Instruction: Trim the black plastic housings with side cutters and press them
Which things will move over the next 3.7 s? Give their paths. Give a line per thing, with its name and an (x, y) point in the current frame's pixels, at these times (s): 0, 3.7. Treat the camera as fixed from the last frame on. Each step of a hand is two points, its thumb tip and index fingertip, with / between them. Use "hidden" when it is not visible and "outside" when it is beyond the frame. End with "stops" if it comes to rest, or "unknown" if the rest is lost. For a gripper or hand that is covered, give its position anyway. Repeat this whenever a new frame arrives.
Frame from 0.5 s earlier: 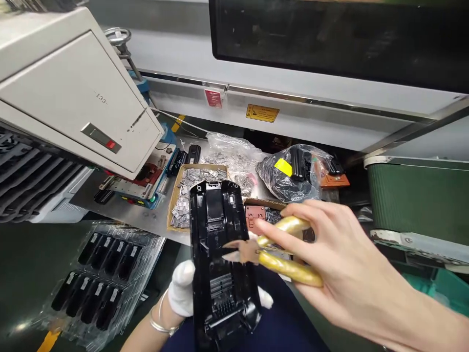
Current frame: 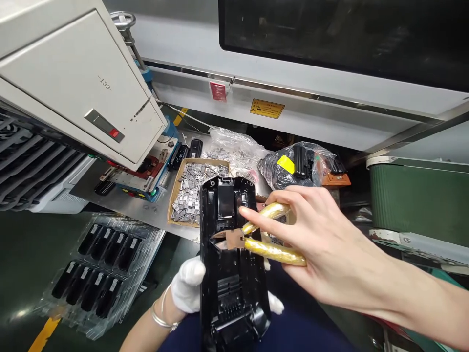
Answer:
yellow-handled side cutters: (255, 238) (275, 225)

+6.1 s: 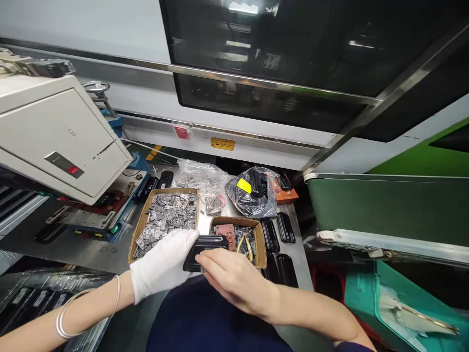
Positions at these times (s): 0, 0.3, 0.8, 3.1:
black plastic housing: (205, 251) (210, 247) (214, 233) hidden
small silver label plate: (207, 234) (214, 250) (218, 239) hidden
left hand: (202, 261)/(204, 246) (210, 252)/(208, 234) (192, 234)/(205, 217) unknown
right hand: (210, 271)/(199, 262) (225, 256)/(220, 245) (228, 242)/(232, 250) outside

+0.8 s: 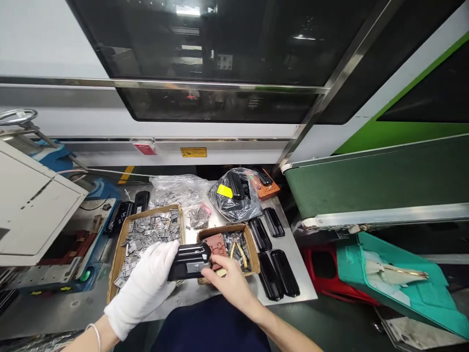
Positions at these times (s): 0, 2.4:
right hand: (205, 269)/(212, 277) outside

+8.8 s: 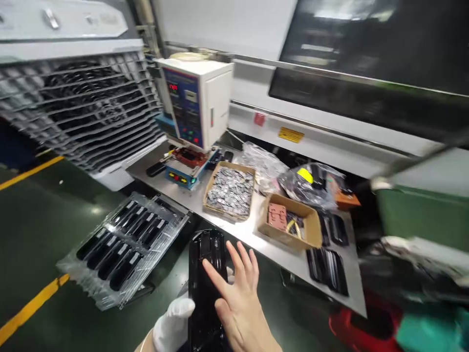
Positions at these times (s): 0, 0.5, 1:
black plastic housing: hidden (182, 203) (199, 170)
right hand: (212, 308)/(206, 262) (185, 225)/(198, 196) (201, 177)/(209, 168)

